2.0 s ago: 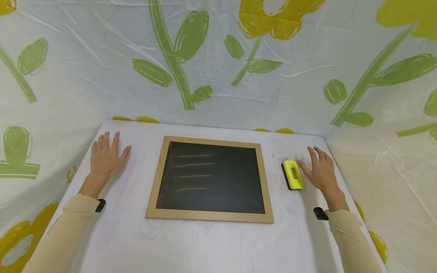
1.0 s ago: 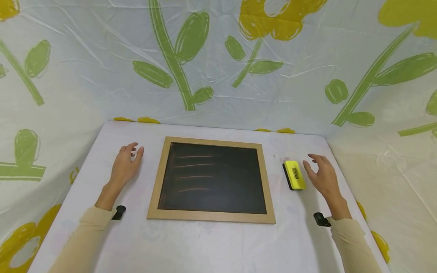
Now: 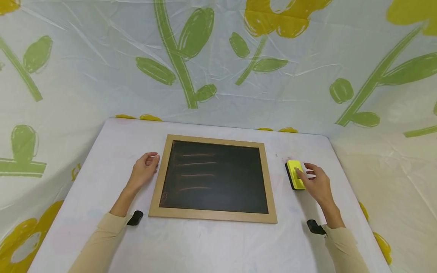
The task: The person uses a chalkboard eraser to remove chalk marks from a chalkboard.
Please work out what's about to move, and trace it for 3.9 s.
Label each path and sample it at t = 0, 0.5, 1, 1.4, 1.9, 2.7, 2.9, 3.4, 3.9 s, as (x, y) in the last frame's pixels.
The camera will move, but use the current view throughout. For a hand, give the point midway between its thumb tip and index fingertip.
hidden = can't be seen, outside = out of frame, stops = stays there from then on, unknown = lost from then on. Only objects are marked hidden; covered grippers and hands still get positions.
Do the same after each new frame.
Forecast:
yellow chalkboard eraser: (296, 174) (296, 174) (295, 174) (295, 172) (288, 164) (268, 151) (264, 150) (252, 148) (242, 148)
right hand: (308, 168) (304, 171) (303, 172) (303, 170) (295, 162) (275, 150) (271, 149) (259, 148) (248, 148)

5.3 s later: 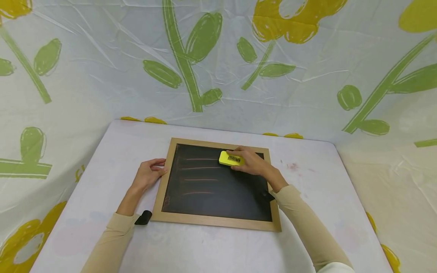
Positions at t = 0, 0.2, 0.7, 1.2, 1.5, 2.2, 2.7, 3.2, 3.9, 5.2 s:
yellow chalkboard eraser: (231, 159) (231, 159) (224, 157) (213, 157) (205, 157) (195, 158) (196, 158) (205, 157) (224, 157) (238, 167)
right hand: (236, 160) (235, 160) (228, 159) (217, 158) (209, 159) (199, 159) (200, 159) (208, 159) (228, 158) (242, 168)

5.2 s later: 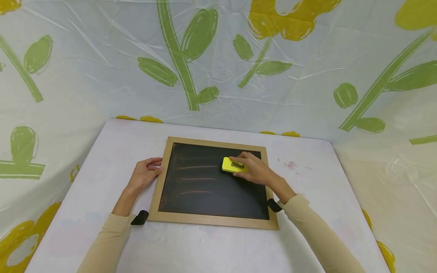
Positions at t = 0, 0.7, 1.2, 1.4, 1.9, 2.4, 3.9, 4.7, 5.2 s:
yellow chalkboard eraser: (235, 165) (231, 167) (223, 166) (219, 165) (209, 164) (200, 165) (201, 164) (218, 165) (228, 166)
right hand: (239, 167) (234, 168) (226, 167) (222, 166) (212, 166) (203, 166) (204, 166) (221, 166) (232, 167)

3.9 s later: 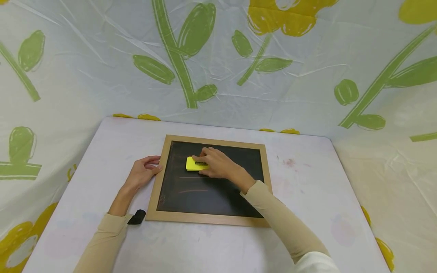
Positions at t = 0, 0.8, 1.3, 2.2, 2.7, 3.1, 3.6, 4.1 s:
yellow chalkboard eraser: (199, 164) (217, 164) (227, 165) (230, 171) (229, 176) (226, 177) (218, 176) (209, 176)
right hand: (203, 165) (220, 165) (231, 166) (234, 173) (233, 178) (230, 179) (222, 178) (212, 178)

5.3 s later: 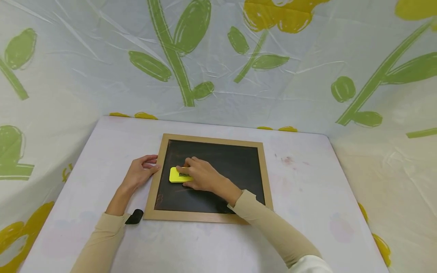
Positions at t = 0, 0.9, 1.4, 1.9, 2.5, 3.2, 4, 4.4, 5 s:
yellow chalkboard eraser: (184, 175) (193, 174) (206, 174) (218, 175) (225, 177) (227, 184) (223, 189) (219, 189) (207, 188)
right hand: (187, 177) (197, 176) (209, 176) (222, 177) (229, 179) (233, 186) (228, 191) (224, 191) (212, 190)

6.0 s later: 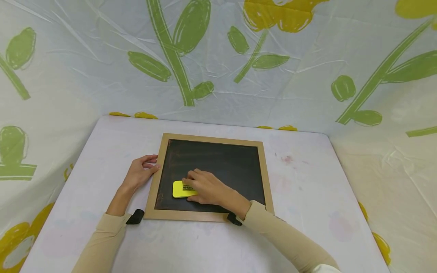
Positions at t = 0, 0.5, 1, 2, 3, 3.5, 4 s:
yellow chalkboard eraser: (187, 189) (185, 191) (194, 191) (223, 190) (236, 185) (247, 176) (261, 165)
right hand: (191, 192) (190, 193) (199, 192) (228, 192) (240, 187) (252, 178) (267, 167)

